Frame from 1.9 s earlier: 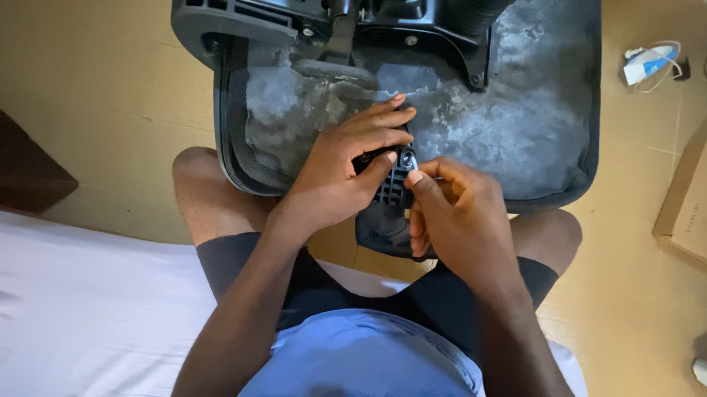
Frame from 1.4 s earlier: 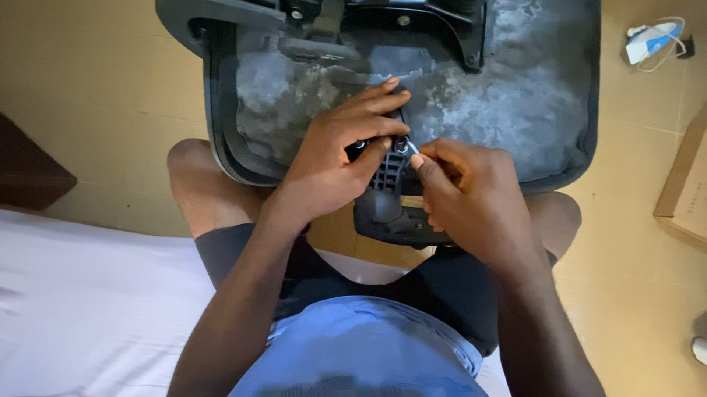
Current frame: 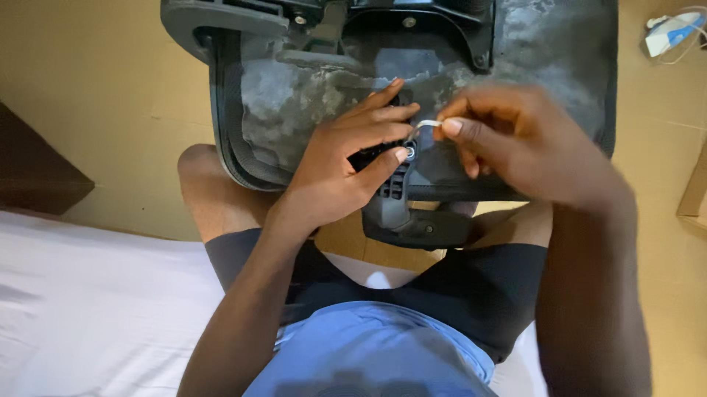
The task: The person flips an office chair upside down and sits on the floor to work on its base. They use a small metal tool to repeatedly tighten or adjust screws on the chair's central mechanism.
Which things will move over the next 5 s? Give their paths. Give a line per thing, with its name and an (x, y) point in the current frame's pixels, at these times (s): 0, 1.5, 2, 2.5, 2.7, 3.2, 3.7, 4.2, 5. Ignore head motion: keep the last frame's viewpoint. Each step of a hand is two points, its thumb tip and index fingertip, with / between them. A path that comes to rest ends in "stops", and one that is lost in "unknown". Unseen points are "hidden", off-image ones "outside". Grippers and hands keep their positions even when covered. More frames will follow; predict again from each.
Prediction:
silver L-shaped hex key: (433, 124) (412, 166) (422, 158) (425, 151) (429, 143) (440, 137) (436, 133) (418, 158) (410, 163)
left hand: (401, 155)/(415, 134) (391, 151)/(416, 141) (407, 156)/(414, 144) (406, 160)/(416, 145) (410, 161)/(416, 145) (407, 155)/(413, 141) (368, 108)/(370, 56) (359, 106)/(366, 60) (365, 109)/(376, 74)
right hand: (446, 129)/(440, 136) (417, 176)/(409, 183) (425, 164)/(418, 176) (430, 161)/(425, 157) (438, 141)/(439, 135) (439, 147)/(435, 135) (443, 146)/(433, 147) (419, 172)/(414, 168) (410, 175)/(417, 184)

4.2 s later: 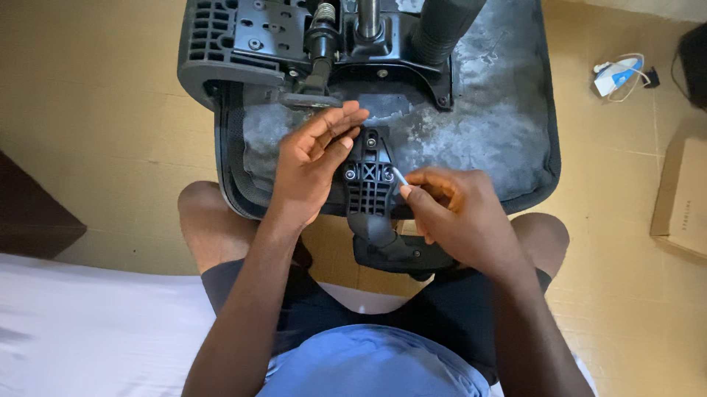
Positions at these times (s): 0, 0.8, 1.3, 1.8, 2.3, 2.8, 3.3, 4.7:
silver L-shaped hex key: (402, 180) (396, 183) (406, 180) (414, 176) (414, 156) (406, 167) (415, 166) (410, 201)
left hand: (351, 141)/(354, 106) (356, 143)/(363, 115) (360, 149)/(368, 122) (370, 156)/(376, 141) (374, 162)/(382, 145) stops
right hand: (404, 190)/(400, 189) (397, 193)/(403, 201) (421, 196)/(408, 177) (433, 190)/(438, 181) (427, 155)/(416, 125) (428, 166)/(414, 152) (429, 178)/(424, 167) (413, 226)/(416, 198)

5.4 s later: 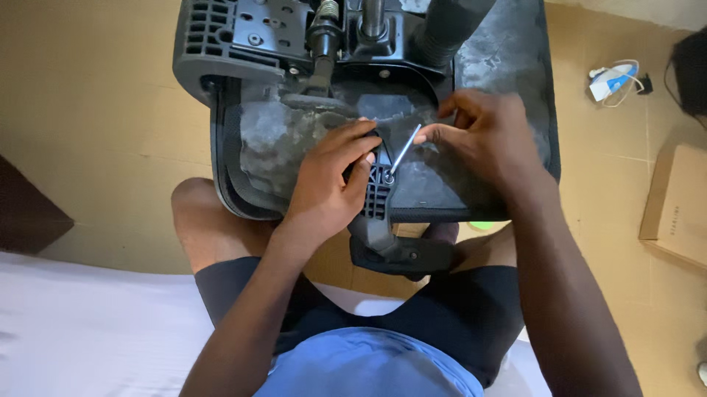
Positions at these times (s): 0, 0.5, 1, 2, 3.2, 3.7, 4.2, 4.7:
silver L-shaped hex key: (405, 149) (394, 164) (403, 180) (396, 181) (412, 156) (409, 153) (413, 192) (410, 192)
left hand: (369, 157)/(376, 141) (369, 156)/(376, 141) (366, 155)/(373, 140) (368, 154)/(375, 139) (366, 155)/(374, 138) (363, 151)/(373, 131) (345, 136)/(351, 108) (348, 139)/(354, 112)
right hand: (422, 138)/(443, 115) (414, 166)/(397, 151) (398, 189)/(402, 184) (389, 191)/(395, 183) (419, 160)/(414, 138) (418, 150)/(414, 150) (412, 185)/(403, 175) (410, 188)/(400, 177)

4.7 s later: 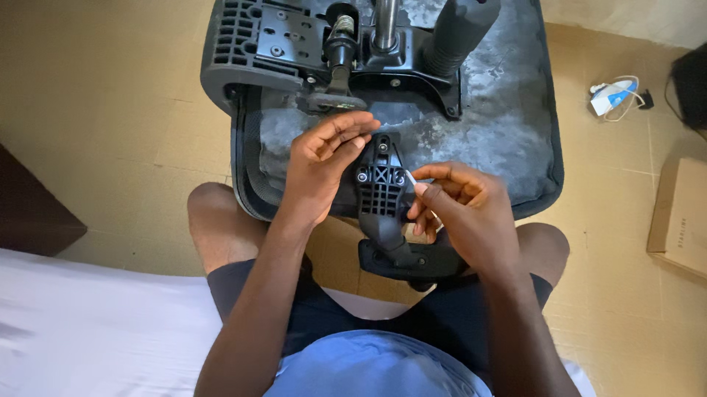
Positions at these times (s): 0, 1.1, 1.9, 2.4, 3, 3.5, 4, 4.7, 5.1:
silver L-shaped hex key: (421, 192) (403, 195) (416, 155) (404, 152) (381, 146) (369, 155) (389, 156) (397, 197) (382, 171)
left hand: (362, 141)/(368, 116) (364, 146)/(373, 128) (370, 153)/(380, 135) (367, 151)/(375, 127) (355, 147)/(364, 115) (355, 155)/(367, 135) (361, 141)/(377, 131) (403, 221)/(395, 202) (341, 172)/(342, 156)
right hand: (421, 188)/(411, 178) (402, 198)/(398, 179) (423, 150)/(441, 134) (403, 145)/(413, 139) (397, 177)/(379, 144) (391, 182)/(377, 162) (391, 167)/(404, 167) (395, 175)/(389, 184) (389, 175)/(382, 170)

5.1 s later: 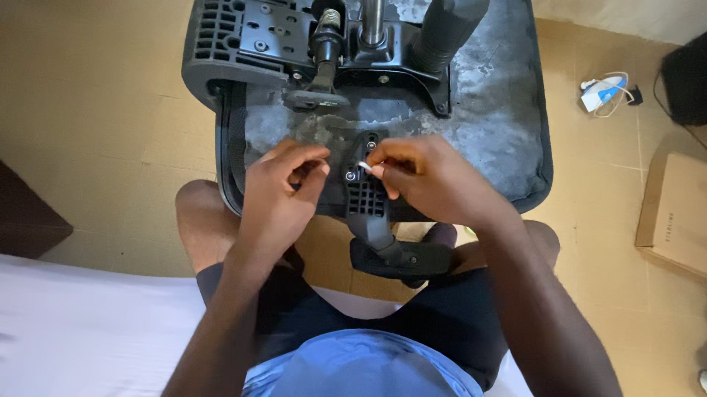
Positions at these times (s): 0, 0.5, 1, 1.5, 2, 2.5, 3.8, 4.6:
silver L-shaped hex key: (368, 167) (356, 168) (357, 165) (360, 161) (367, 160) (367, 157) (356, 138) (368, 162)
left hand: (327, 167)/(328, 151) (337, 170)/(341, 161) (341, 170)/(345, 162) (345, 165)/(348, 154) (346, 163)/(343, 162) (344, 170)/(343, 158) (348, 161)/(343, 157) (339, 162)/(344, 146)
right hand: (375, 170)/(368, 165) (366, 172)/(358, 166) (369, 165)/(357, 156) (367, 160)/(372, 154) (389, 159)/(400, 147) (392, 158)/(414, 157) (369, 131)/(364, 119) (388, 172)/(392, 168)

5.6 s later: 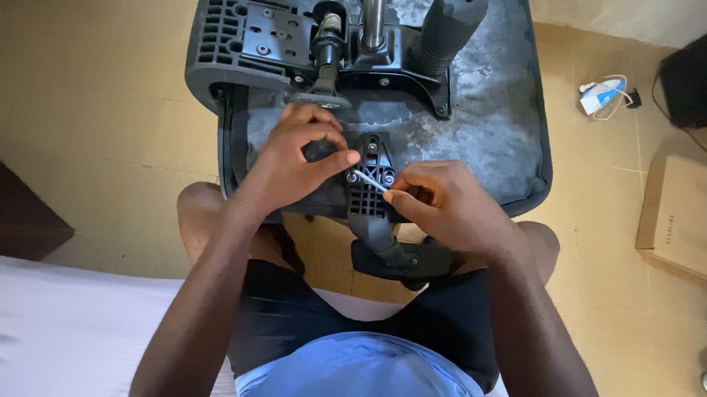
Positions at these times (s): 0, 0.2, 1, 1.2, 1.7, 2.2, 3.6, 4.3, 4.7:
silver L-shaped hex key: (371, 182) (372, 184) (378, 163) (378, 166) (376, 162) (378, 152) (361, 139) (370, 164) (371, 166)
left hand: (358, 163)/(342, 153) (360, 164)/(342, 154) (361, 169)/(341, 157) (360, 170)/(341, 159) (354, 169)/(353, 162) (322, 137)/(329, 101) (357, 166)/(348, 156) (346, 162)/(346, 150) (349, 165)/(351, 154)
right hand: (388, 198)/(397, 199) (385, 204)/(396, 204) (392, 163)/(399, 175) (394, 168)/(397, 177) (395, 166)/(394, 167) (400, 153)/(404, 156) (372, 117)/(370, 113) (388, 175)/(392, 178) (391, 177)/(395, 184)

